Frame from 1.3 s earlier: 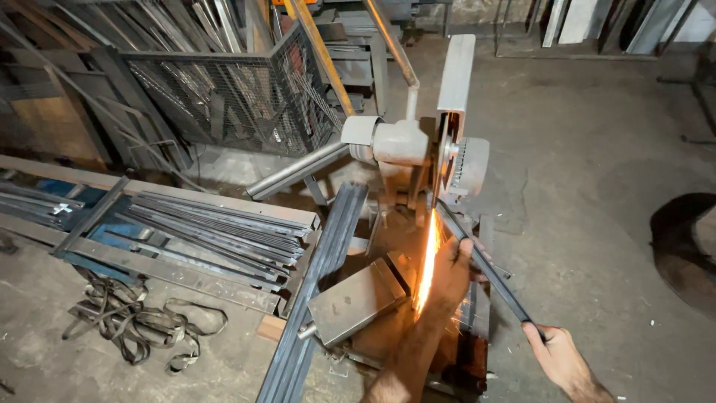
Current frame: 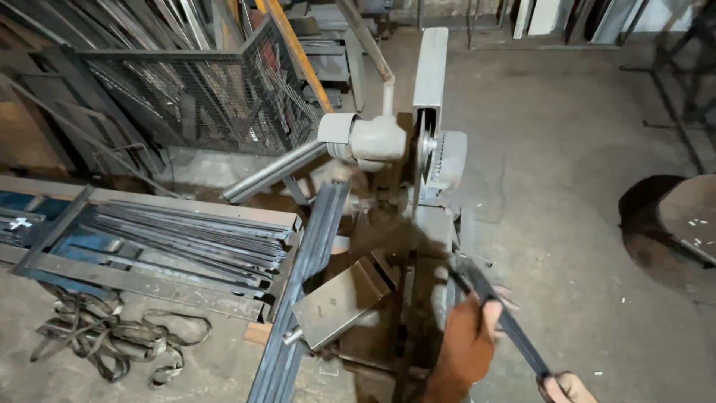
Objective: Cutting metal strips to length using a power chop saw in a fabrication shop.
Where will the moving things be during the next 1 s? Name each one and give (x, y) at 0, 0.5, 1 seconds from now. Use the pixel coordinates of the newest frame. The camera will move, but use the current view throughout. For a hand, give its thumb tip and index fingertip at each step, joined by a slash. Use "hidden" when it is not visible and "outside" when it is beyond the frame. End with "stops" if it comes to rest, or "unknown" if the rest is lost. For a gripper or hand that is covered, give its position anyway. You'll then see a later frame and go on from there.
dark steel strip: (512, 330) (516, 338) (509, 315)
left hand: (494, 300)/(504, 298) (515, 320)/(519, 320) (492, 291)/(505, 295)

